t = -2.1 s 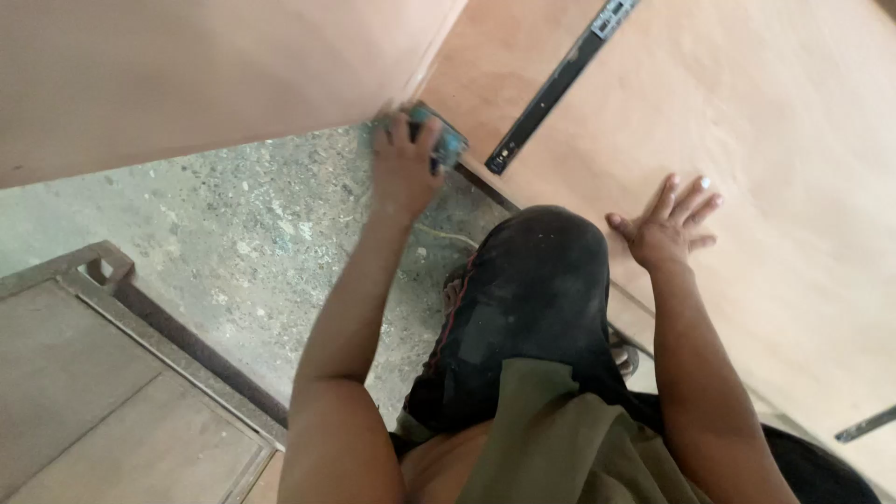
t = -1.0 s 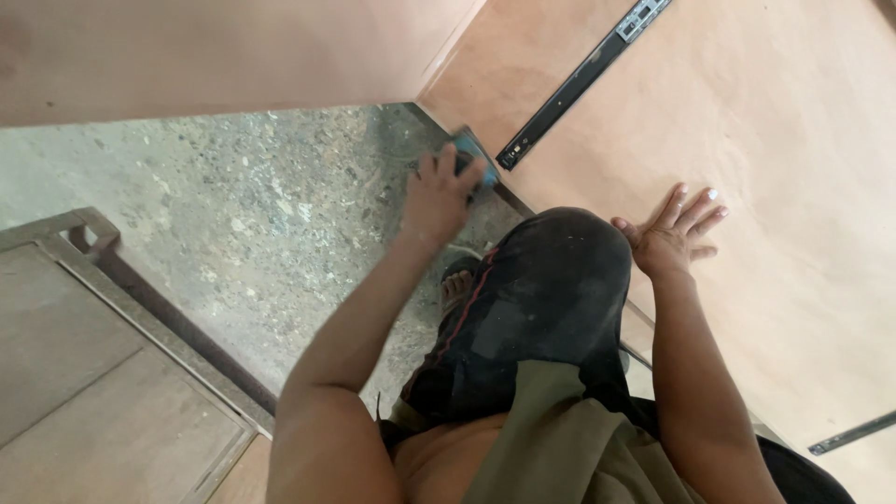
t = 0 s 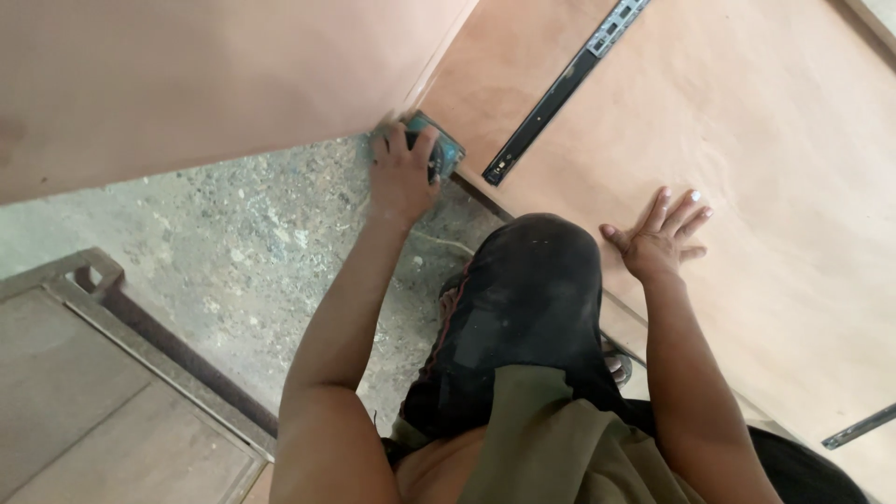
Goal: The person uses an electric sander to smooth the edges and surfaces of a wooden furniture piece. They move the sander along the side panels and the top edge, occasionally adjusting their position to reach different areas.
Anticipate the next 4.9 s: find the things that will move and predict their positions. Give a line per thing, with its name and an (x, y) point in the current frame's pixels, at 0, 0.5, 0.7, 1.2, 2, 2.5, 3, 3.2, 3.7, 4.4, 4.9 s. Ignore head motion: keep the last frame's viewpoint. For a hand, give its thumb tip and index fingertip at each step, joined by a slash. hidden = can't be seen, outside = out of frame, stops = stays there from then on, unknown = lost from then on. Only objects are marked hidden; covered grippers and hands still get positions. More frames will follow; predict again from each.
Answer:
teal electric palm sander: (430, 147) (455, 106) (477, 71) (467, 82) (441, 121) (429, 141) (476, 64) (443, 119) (463, 95) (507, 39) (446, 143)
left hand: (433, 178)/(428, 132) (465, 134)/(447, 69) (504, 86)/(452, 28) (497, 96)/(458, 34) (455, 127)/(420, 84) (440, 146)/(405, 107) (499, 67)/(470, 20) (463, 128)/(430, 90) (481, 114)/(444, 55) (522, 50)/outside (453, 169)/(427, 111)

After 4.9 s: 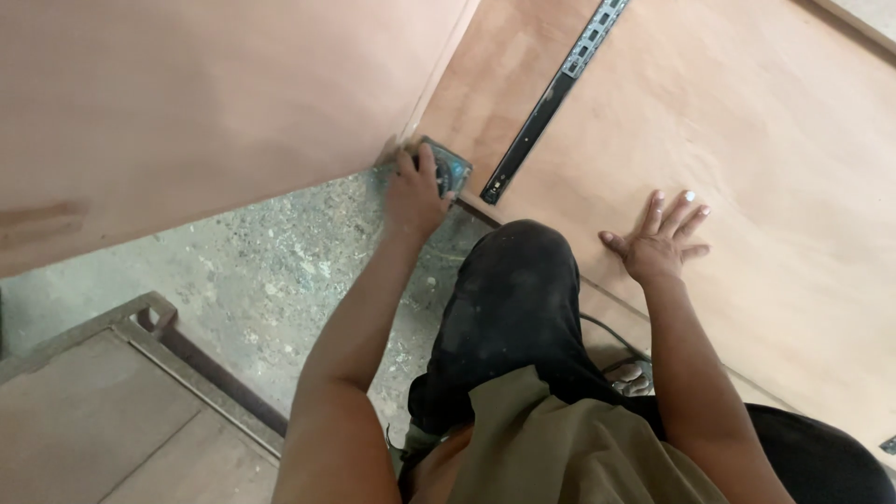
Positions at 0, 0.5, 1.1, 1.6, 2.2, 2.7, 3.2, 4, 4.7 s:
teal electric palm sander: (441, 169) (497, 90) (496, 100) (454, 180) (482, 137) (526, 70) (521, 61) (478, 144) outside
left hand: (450, 192)/(421, 143) (512, 108)/(488, 45) (510, 114)/(496, 64) (471, 199)/(443, 157) (496, 155)/(467, 108) (544, 81)/(520, 28) (539, 78)/(521, 24) (492, 161)/(465, 116) outside

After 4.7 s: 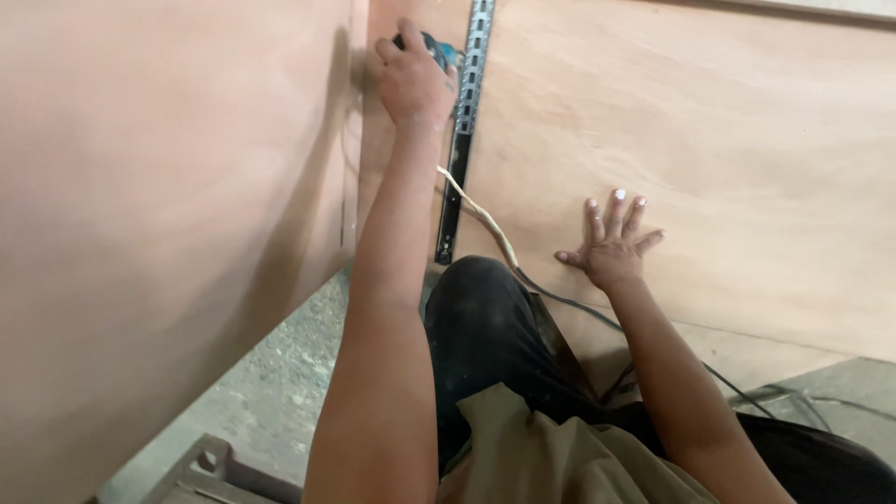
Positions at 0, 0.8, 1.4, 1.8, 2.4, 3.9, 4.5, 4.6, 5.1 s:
teal electric palm sander: (430, 62) (422, 10) (416, 177) (423, 105) (424, 6) (409, 3) outside outside (401, 2)
left hand: (450, 65)/(402, 23) outside (430, 187)/(383, 152) (446, 109)/(395, 69) (442, 4)/outside outside outside outside outside

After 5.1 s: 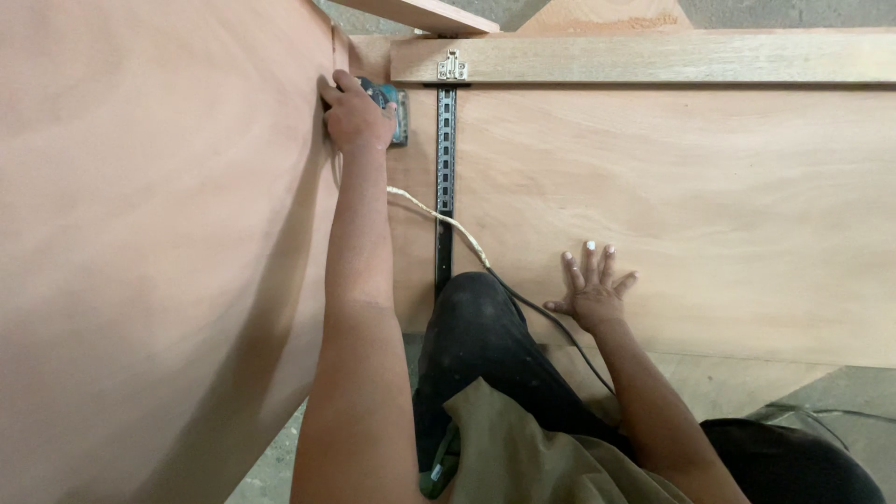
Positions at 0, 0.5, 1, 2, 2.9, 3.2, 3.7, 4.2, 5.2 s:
teal electric palm sander: (379, 111) (379, 196) (380, 276) (382, 113) (390, 220) (399, 148) (402, 205) (384, 129) (380, 227)
left hand: (393, 104)/(336, 75) (390, 197)/(338, 172) (394, 283)/(344, 264) (394, 108)/(335, 78) (407, 223)/(355, 200) (411, 145)/(358, 115) (417, 203)/(365, 180) (398, 124)/(343, 100) (394, 235)/(343, 212)

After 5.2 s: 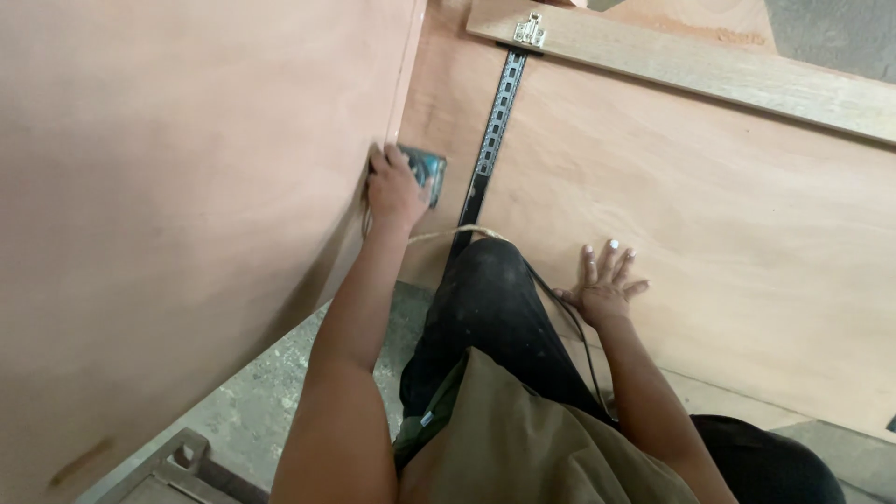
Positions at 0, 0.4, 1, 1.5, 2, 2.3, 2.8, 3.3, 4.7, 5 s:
teal electric palm sander: (417, 174) (439, 151) (449, 132) (457, 90) (430, 158) (444, 101) (418, 182) (411, 223) (451, 165) (442, 205)
left hand: (429, 185)/(387, 148) (448, 161)/(416, 118) (461, 142)/(434, 90) (468, 94)/(432, 40) (439, 170)/(402, 128) (452, 108)/(412, 62) (429, 192)/(383, 156) (423, 235)/(381, 205) (461, 165)/(421, 127) (451, 210)/(415, 174)

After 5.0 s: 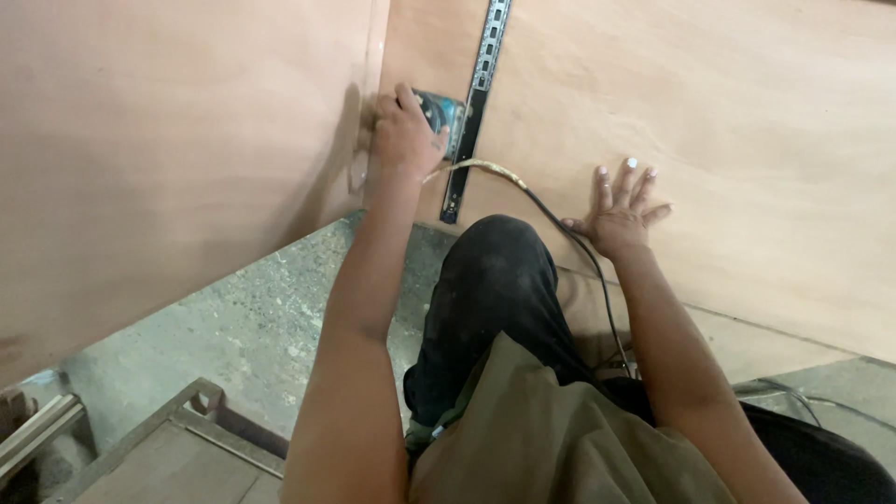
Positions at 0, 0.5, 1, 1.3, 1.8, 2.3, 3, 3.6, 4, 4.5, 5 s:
teal electric palm sander: (435, 122) (413, 190) (420, 152) (437, 75) (393, 205) (401, 137) (413, 96) (386, 203) (404, 123) outside (418, 52)
left hand: (445, 127)/(402, 85) (427, 202)/(381, 167) (426, 170)/(389, 124) (447, 86)/(408, 24) (406, 220)/(359, 185) (413, 151)/(363, 107) (421, 106)/(375, 60) (398, 217)/(350, 185) (416, 129)/(363, 89) outside (428, 58)/(375, 3)

